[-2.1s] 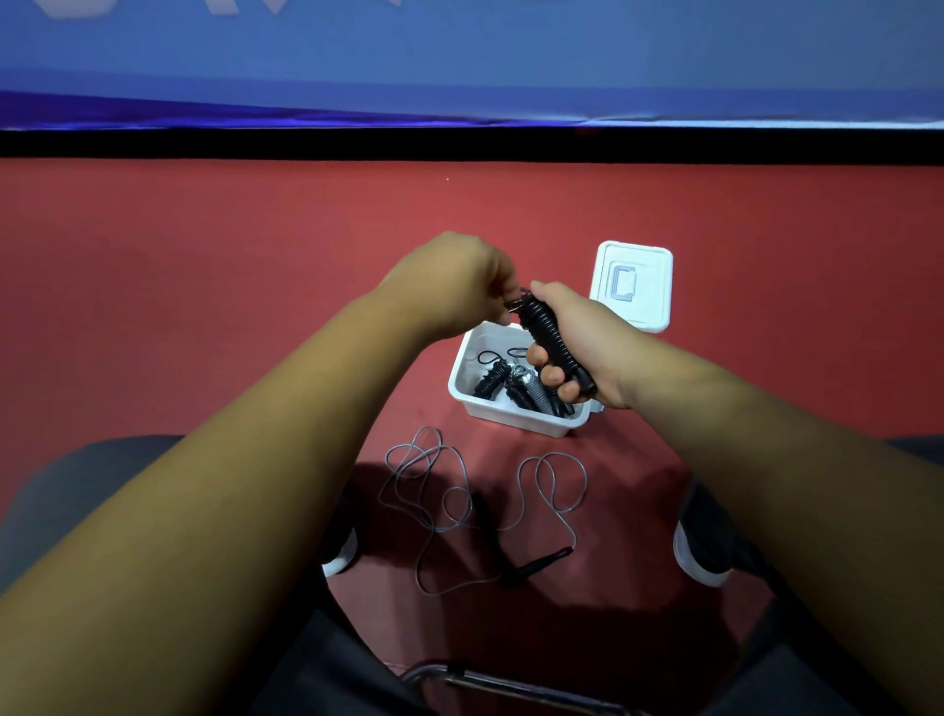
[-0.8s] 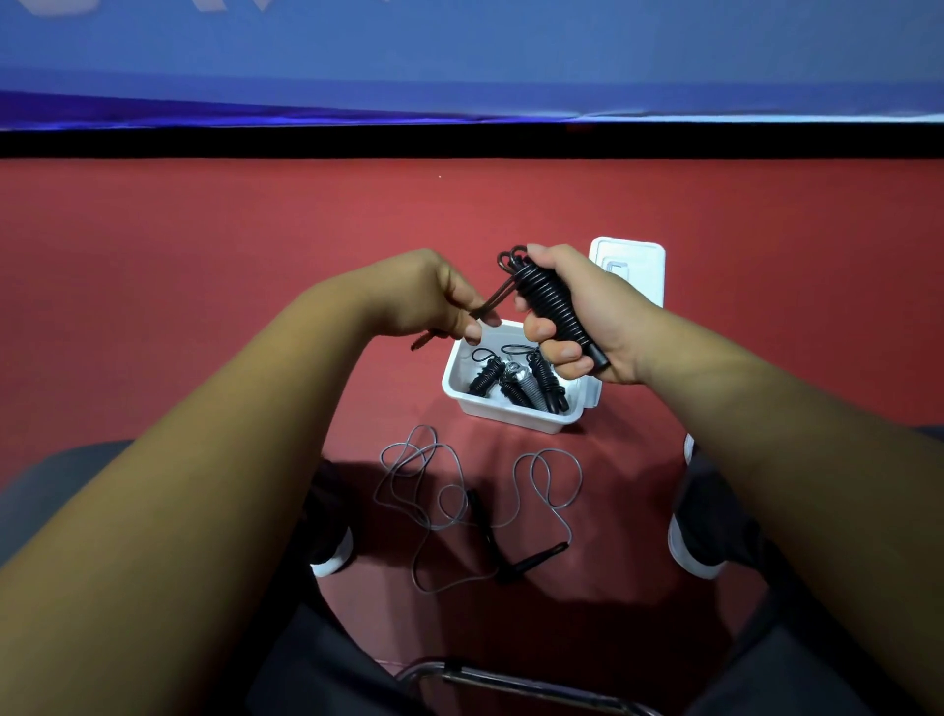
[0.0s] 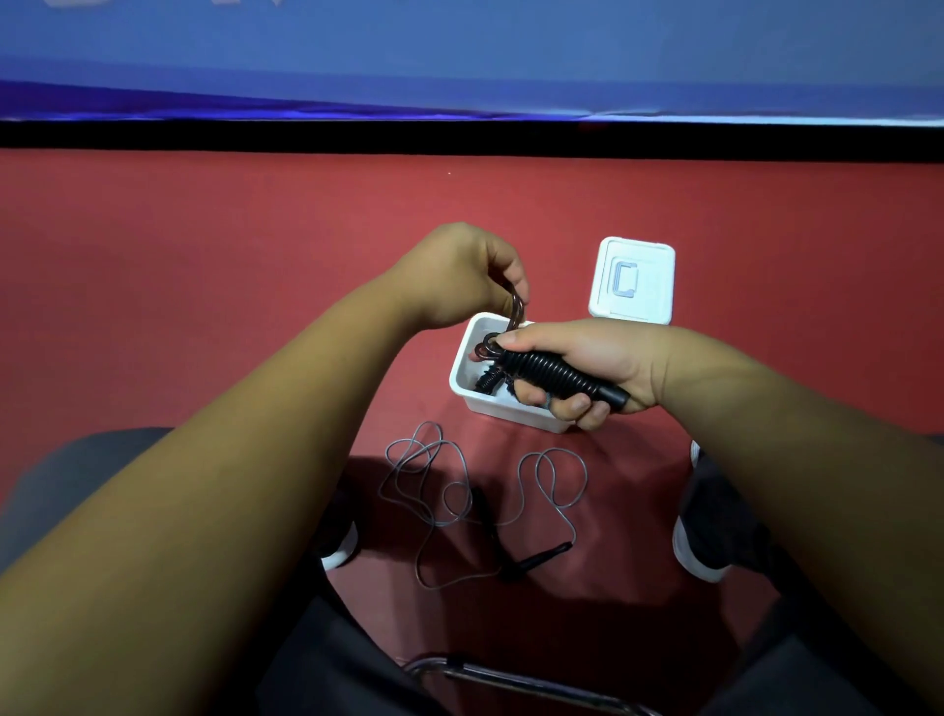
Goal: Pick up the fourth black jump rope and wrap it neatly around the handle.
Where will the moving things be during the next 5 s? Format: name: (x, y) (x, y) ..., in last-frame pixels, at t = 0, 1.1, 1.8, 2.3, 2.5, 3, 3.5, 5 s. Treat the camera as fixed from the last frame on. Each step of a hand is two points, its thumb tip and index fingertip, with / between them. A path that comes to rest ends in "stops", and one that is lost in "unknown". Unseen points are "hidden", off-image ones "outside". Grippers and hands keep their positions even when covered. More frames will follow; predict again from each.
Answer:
black jump rope: (555, 373) (569, 332) (564, 330) (554, 338) (554, 339) (557, 336) (569, 336) (587, 346)
left hand: (508, 310)/(521, 301) (520, 306)/(527, 267) (501, 275)/(500, 277) (516, 292)/(521, 289) (514, 298)/(517, 291) (512, 302)/(533, 290) (521, 309)/(522, 294) (527, 313)/(524, 311)
right hand: (497, 345)/(510, 380) (553, 271)/(538, 309) (552, 267)/(543, 305) (540, 284)/(530, 317) (542, 285)/(533, 323) (552, 278)/(527, 309) (549, 282)/(538, 323) (548, 309)/(534, 351)

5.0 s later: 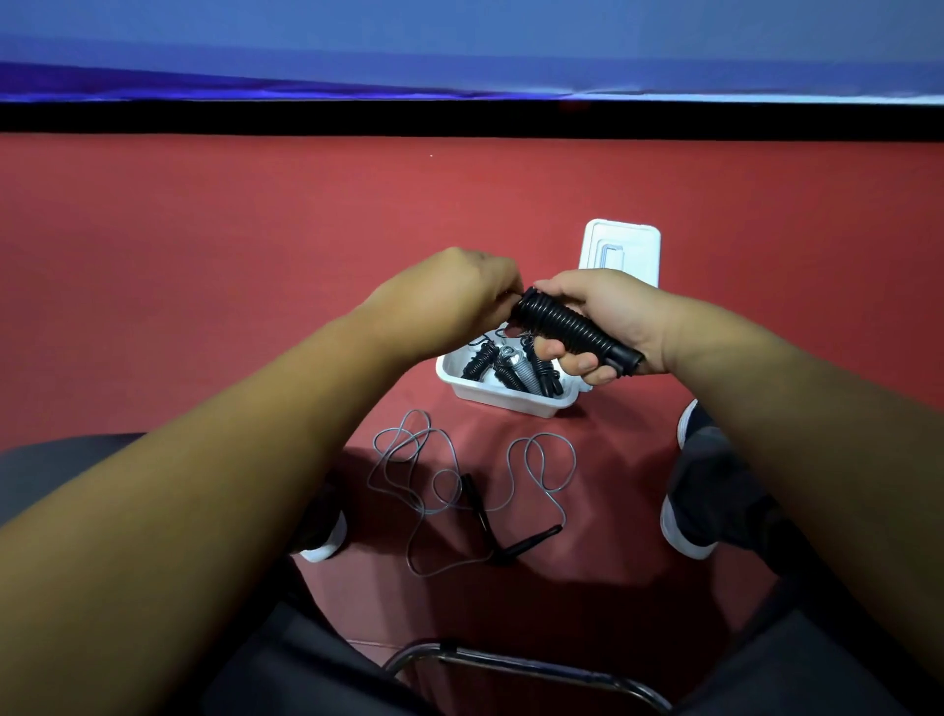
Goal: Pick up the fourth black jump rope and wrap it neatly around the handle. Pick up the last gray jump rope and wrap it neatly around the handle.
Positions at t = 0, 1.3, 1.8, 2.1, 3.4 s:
black jump rope: (574, 328) (540, 295) (542, 330) (530, 328) (488, 359)
left hand: (512, 295)/(508, 293) (480, 260)/(471, 269) (484, 290)/(490, 288) (466, 285)/(465, 286) (392, 468)/(395, 469)
right hand: (534, 291)/(520, 334) (511, 291)/(519, 275) (530, 332)/(543, 332) (512, 320)/(532, 323) (479, 432)/(471, 441)

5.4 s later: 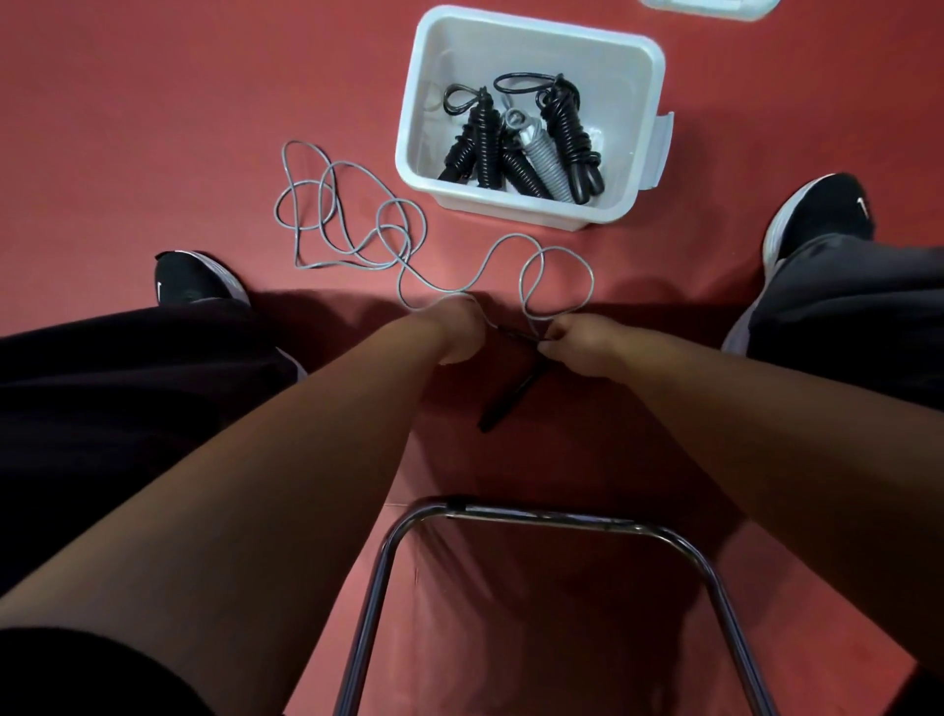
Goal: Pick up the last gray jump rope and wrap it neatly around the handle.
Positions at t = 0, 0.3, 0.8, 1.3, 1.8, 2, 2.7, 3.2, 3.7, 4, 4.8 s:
gray jump rope with black handles: (519, 343) (516, 319) (545, 293) (527, 293) (476, 232) (473, 177) hidden hidden hidden hidden hidden
left hand: (471, 329)/(474, 334) (472, 327)/(480, 338) (482, 382)/(485, 363) (465, 376)/(479, 364) (473, 294)/(479, 280) (457, 228)/(446, 237) unknown
right hand: (543, 346)/(550, 352) (523, 320)/(527, 326) (552, 280)/(553, 289) (550, 279)/(547, 285) (466, 205)/(476, 246) (453, 166)/(472, 216) unknown

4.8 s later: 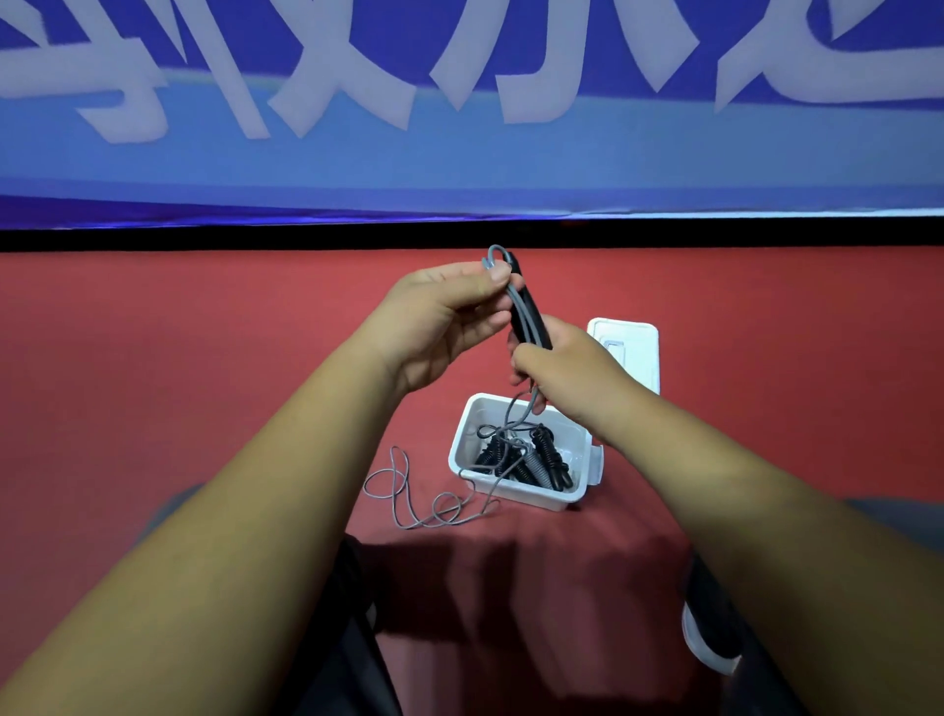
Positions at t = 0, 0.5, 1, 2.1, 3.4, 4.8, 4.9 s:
gray jump rope with black handles: (527, 317) (510, 328) (515, 314) (557, 303) (550, 368) (560, 313) (554, 314)
left hand: (507, 280)/(515, 285) (479, 301)/(475, 300) (454, 271)/(467, 296) (474, 326)/(482, 331) (501, 365)/(520, 346) (511, 285)/(519, 313) (504, 263)/(520, 296)
right hand: (521, 355)/(510, 351) (480, 365)/(494, 362) (490, 344)/(495, 351) (535, 338)/(527, 333) (526, 393)/(529, 391) (544, 343)/(560, 342) (541, 343)/(557, 346)

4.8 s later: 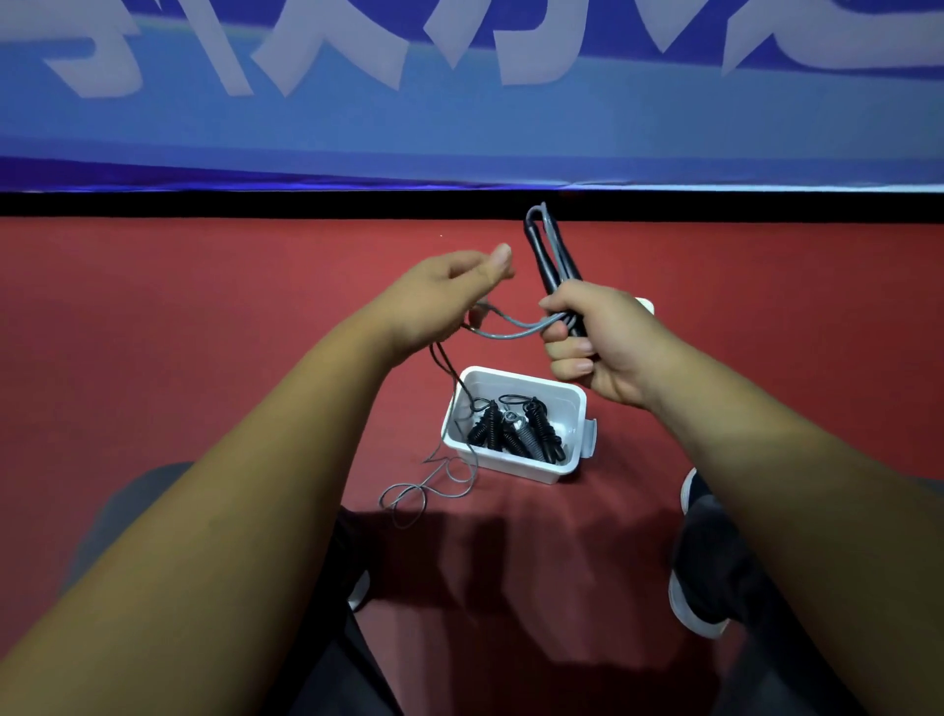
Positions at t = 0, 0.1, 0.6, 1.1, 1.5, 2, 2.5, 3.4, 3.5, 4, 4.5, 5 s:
gray jump rope with black handles: (559, 278) (552, 278) (522, 308) (533, 321) (525, 305) (581, 262) (546, 278) (498, 397) (501, 385) (544, 316) (556, 299) (570, 286)
left hand: (508, 245)/(515, 277) (501, 222)/(517, 259) (524, 211)/(481, 285) (525, 257)/(502, 283) (516, 230)/(481, 279) (500, 310)/(503, 314) (491, 322)/(482, 335) (523, 328)/(523, 317) (522, 326)/(522, 314) (499, 312)/(513, 309) (509, 330)/(499, 336) (509, 304)/(510, 324)
right hand: (542, 310)/(558, 308) (538, 308)/(554, 312) (512, 345)/(505, 342) (509, 358)/(510, 342) (508, 344)/(514, 343) (558, 279)/(527, 288) (532, 318)/(551, 320) (506, 444)/(526, 438) (502, 429)/(518, 430) (526, 350)/(535, 350) (550, 280)/(540, 322) (561, 286)/(563, 304)

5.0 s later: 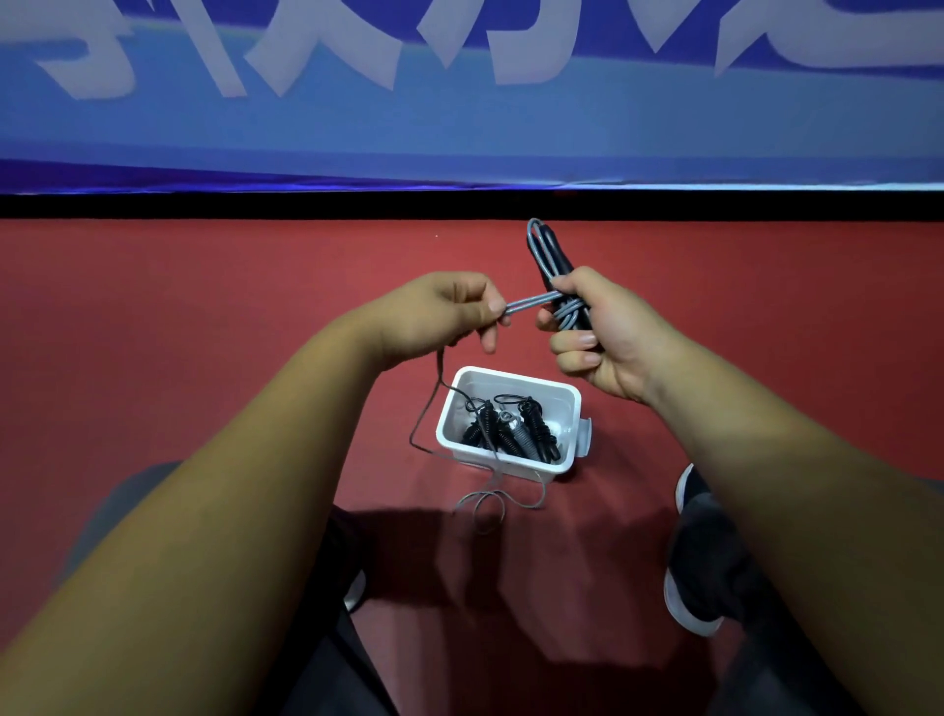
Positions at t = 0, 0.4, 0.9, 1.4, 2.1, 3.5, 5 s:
gray jump rope with black handles: (561, 285) (558, 285) (527, 306) (534, 301) (565, 264) (510, 397) (551, 303)
left hand: (500, 304)/(502, 324) (506, 268)/(506, 304) (501, 257)/(475, 288) (505, 240)/(496, 293) (500, 337)/(508, 338) (503, 309)/(557, 331) (521, 362)/(499, 345)
right hand: (552, 285)/(554, 303) (556, 300)/(553, 309) (519, 314)/(515, 328) (529, 308)/(514, 326) (554, 262)/(555, 286) (533, 434)/(525, 430) (548, 297)/(547, 315)

